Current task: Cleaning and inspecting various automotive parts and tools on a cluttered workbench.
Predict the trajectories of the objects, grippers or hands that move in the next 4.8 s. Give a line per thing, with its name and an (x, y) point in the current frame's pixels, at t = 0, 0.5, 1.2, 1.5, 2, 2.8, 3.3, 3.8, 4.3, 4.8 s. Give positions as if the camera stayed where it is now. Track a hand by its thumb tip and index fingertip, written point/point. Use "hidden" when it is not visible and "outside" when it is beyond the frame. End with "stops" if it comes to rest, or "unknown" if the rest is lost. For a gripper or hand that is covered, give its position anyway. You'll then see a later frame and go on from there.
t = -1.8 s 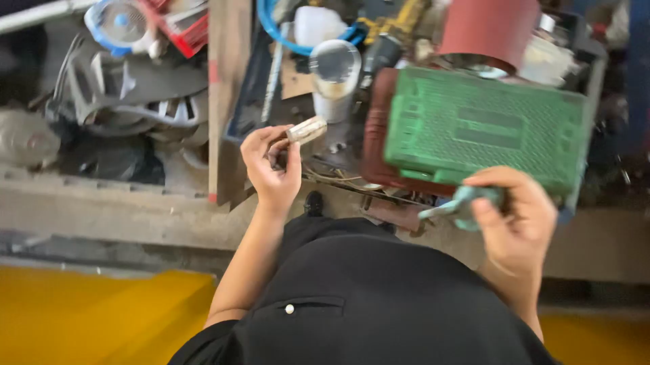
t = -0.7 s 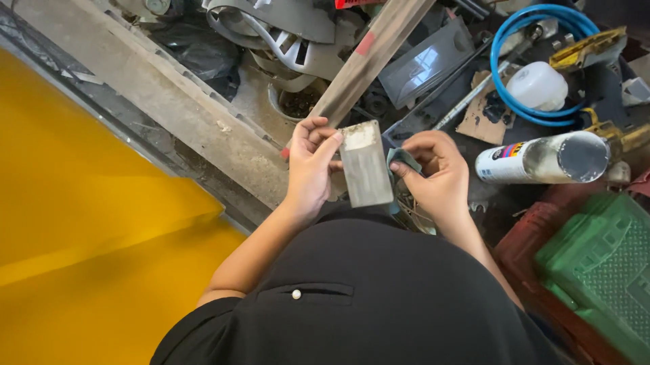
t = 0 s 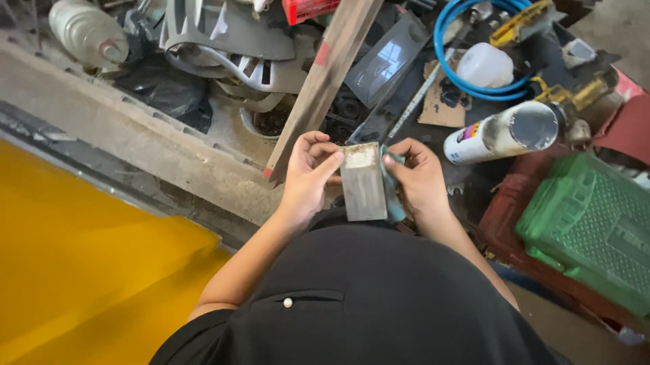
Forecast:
small clear plastic box with colorful label: (364, 182) (407, 163) (462, 157) (476, 151) (484, 156) stops
teal cloth rag: (392, 182) (439, 235) (634, 309) outside outside outside outside (647, 328) hidden hidden
roll of red sandpaper: (630, 127) (630, 127) (630, 127) (630, 127) outside outside outside outside (628, 262) (628, 262)
long translucent plastic package: outside outside outside outside outside outside outside outside outside (625, 141)
left hand: (338, 153)/(328, 137) (386, 146)/(371, 115) (444, 167)/(441, 155) (455, 161)/(455, 154) (464, 163)/(462, 160) (477, 207)/(482, 196) (586, 224)/(590, 177) (583, 246)/(612, 209) (526, 201)/(540, 179) (509, 206)/(499, 181)
right hand: (384, 159)/(390, 159) (436, 233)/(449, 227) outside outside (639, 144)/(625, 144) outside outside (633, 274)/(633, 258) outside (600, 189)/(619, 173)

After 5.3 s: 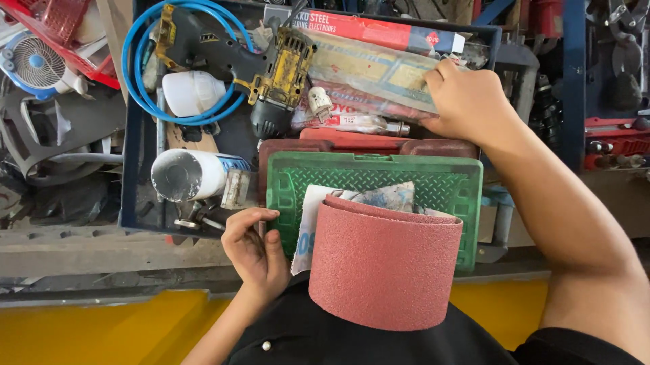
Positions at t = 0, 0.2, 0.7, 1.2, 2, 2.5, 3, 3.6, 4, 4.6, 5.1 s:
green Tekiro tool case: (373, 208) (373, 208) (373, 208) (373, 208) (373, 208) (373, 208) (373, 208) (376, 200) (375, 188) (384, 188) (384, 191)
dark red tool case: (366, 198) (366, 198) (366, 198) (366, 198) (366, 198) (366, 198) (366, 198) (361, 194) (361, 185) (367, 183) (368, 183)
left hand: (273, 229)/(254, 216) (272, 228)/(254, 217) (271, 225)/(254, 216) (271, 224)/(255, 215) (267, 233)/(250, 219) (245, 264)/(240, 227) (254, 249)/(244, 215) (306, 248)/(244, 199) (301, 238)/(250, 200) (281, 227)/(258, 191) (282, 227)/(255, 189)
right hand: (426, 123)/(431, 81) (429, 117)/(434, 85) (433, 101)/(438, 77) (407, 121)/(409, 110) (409, 131)/(411, 118) (400, 120)/(423, 112) (492, 161)/(490, 159) (476, 221)/(469, 201) (469, 210)/(468, 193) (476, 218)/(473, 202) (478, 221)/(474, 205)

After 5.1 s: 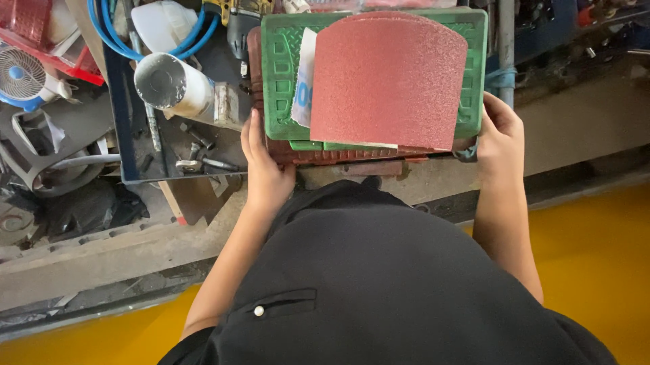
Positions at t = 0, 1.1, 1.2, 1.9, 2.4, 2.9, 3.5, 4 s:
teal cloth rag: (465, 153) (469, 153) (469, 152) (476, 145) (480, 142) (463, 169) (470, 152) (456, 147)
green Tekiro tool case: (373, 77) (381, 72) (381, 71) (383, 72) (386, 66) (378, 66) (376, 73) (371, 67)
dark red tool case: (361, 97) (369, 95) (369, 95) (371, 96) (376, 94) (373, 95) (372, 100) (367, 92)
left hand: (287, 162)/(251, 113) (305, 157)/(258, 105) (307, 156)/(257, 105) (305, 162)/(261, 109) (308, 160)/(261, 105) (329, 164)/(273, 145) (325, 159)/(262, 135) (318, 144)/(267, 130)
right hand: (476, 101)/(470, 92) (483, 98)/(477, 86) (482, 99)/(475, 87) (489, 91)/(482, 78) (501, 90)/(488, 80) (437, 153)/(451, 150) (438, 147)/(496, 99) (431, 132)/(486, 96)

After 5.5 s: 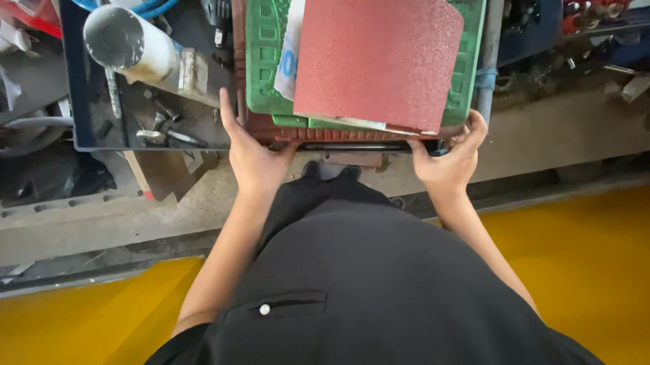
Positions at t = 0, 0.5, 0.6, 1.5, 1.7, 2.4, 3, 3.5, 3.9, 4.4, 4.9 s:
small clear plastic box with colorful label: (196, 77) (196, 77) (196, 77) (196, 77) (196, 77) (196, 77) (196, 77) (196, 77) (196, 77) (276, 87) (281, 121)
teal cloth rag: (444, 149) (450, 161) (458, 154) (457, 140) (455, 144) (484, 205) (374, 206) (291, 181) (226, 84) hidden hidden
green Tekiro tool case: (361, 59) (363, 47) (363, 47) (376, 36) (375, 38) (320, 48) stops
dark red tool case: (350, 77) (353, 72) (353, 72) (364, 58) (360, 59) (306, 68) stops
left hand: (300, 139)/(217, 91) (281, 151)/(218, 88) (257, 114)/(225, 78) (268, 95)/(246, 69) (268, 97)/(246, 70) (207, 140)/(169, 106) (185, 146)/(165, 117) (189, 155)/(168, 150) (116, 104)/(95, 71) (162, 89)/outside (172, 100)/(108, 58)
right hand: (409, 133)/(467, 109) (448, 139)/(477, 108) (477, 111)/(475, 93) (474, 88)/(463, 86) (473, 92)/(461, 90) (470, 171)/(471, 164) (348, 213)/(340, 197) (262, 189)/(284, 188) (205, 93)/(195, 27) (221, 106)/(228, 52) (229, 146)/(225, 101)

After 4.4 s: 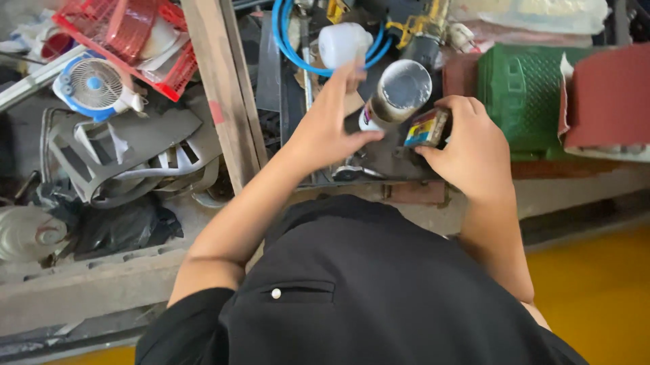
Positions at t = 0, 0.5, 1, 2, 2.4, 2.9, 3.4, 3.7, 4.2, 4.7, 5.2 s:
small clear plastic box with colorful label: (427, 129) (444, 157) (413, 133) (401, 98) (382, 118) (424, 124) (419, 148) (422, 160) (507, 99) (504, 86) (504, 86)
teal cloth rag: hidden hidden hidden hidden hidden hidden (429, 190) (445, 208) (501, 160) (473, 175) (432, 208)
white spray can: (394, 96) (394, 96) (401, 84) (272, 148) (232, 155) (244, 153) (261, 161) (263, 170) (285, 173) (295, 166) (420, 109)
left hand: (379, 138)/(360, 63) (385, 146)/(374, 117) (404, 113)/(376, 36) (280, 177)/(215, 115) (246, 187)/(164, 131) (256, 185)/(180, 127) (266, 196)/(195, 122) (261, 198)/(191, 124) (282, 200)/(222, 119) (297, 198)/(234, 115) (414, 149)/(387, 53)
right hand: (419, 149)/(441, 106) (443, 182)/(470, 146) (416, 163)/(413, 118) (414, 123)/(411, 94) (391, 135)/(380, 91) (402, 144)/(451, 123) (406, 169)/(448, 158) (411, 183)/(448, 163) (473, 121)/(539, 130) (453, 145)/(507, 146) (405, 193)/(408, 182)

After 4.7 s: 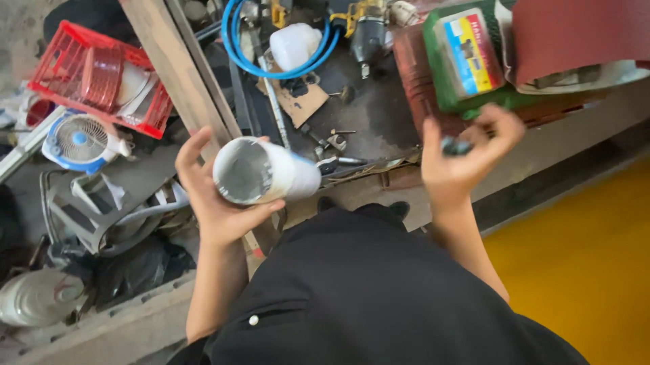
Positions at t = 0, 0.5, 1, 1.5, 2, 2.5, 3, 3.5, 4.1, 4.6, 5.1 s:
teal cloth rag: (456, 146) (422, 187) (470, 175) (430, 179) hidden hidden hidden (399, 190) (320, 146) (331, 164) (336, 155)
white spray can: (265, 172) (378, 89) (416, 111) (388, 116) stops
metal radiator cap: (327, 165) (327, 165) (327, 165) (319, 160) (312, 155) (304, 150) (306, 152) (306, 152) (313, 158) (321, 158) (329, 157)
left hand: (281, 204)/(203, 134) (388, 132)/(340, 41) (416, 147)/(381, 81) (329, 137)/(290, 107) (307, 161)/(298, 147) (298, 154)/(294, 148) (298, 150)/(301, 147) (299, 151)/(299, 150) (311, 165)/(307, 159) (315, 167)/(312, 157) (319, 166)/(317, 160)
right hand: (430, 121)/(484, 110) (393, 178)/(394, 167) (443, 167)/(441, 148) (414, 193)/(393, 178) (370, 191)/(359, 190) (390, 195)/(392, 192) (413, 204)/(404, 212) (408, 197)/(412, 197) (326, 170)/(334, 157) (338, 162)/(345, 160) (339, 177)/(344, 168)

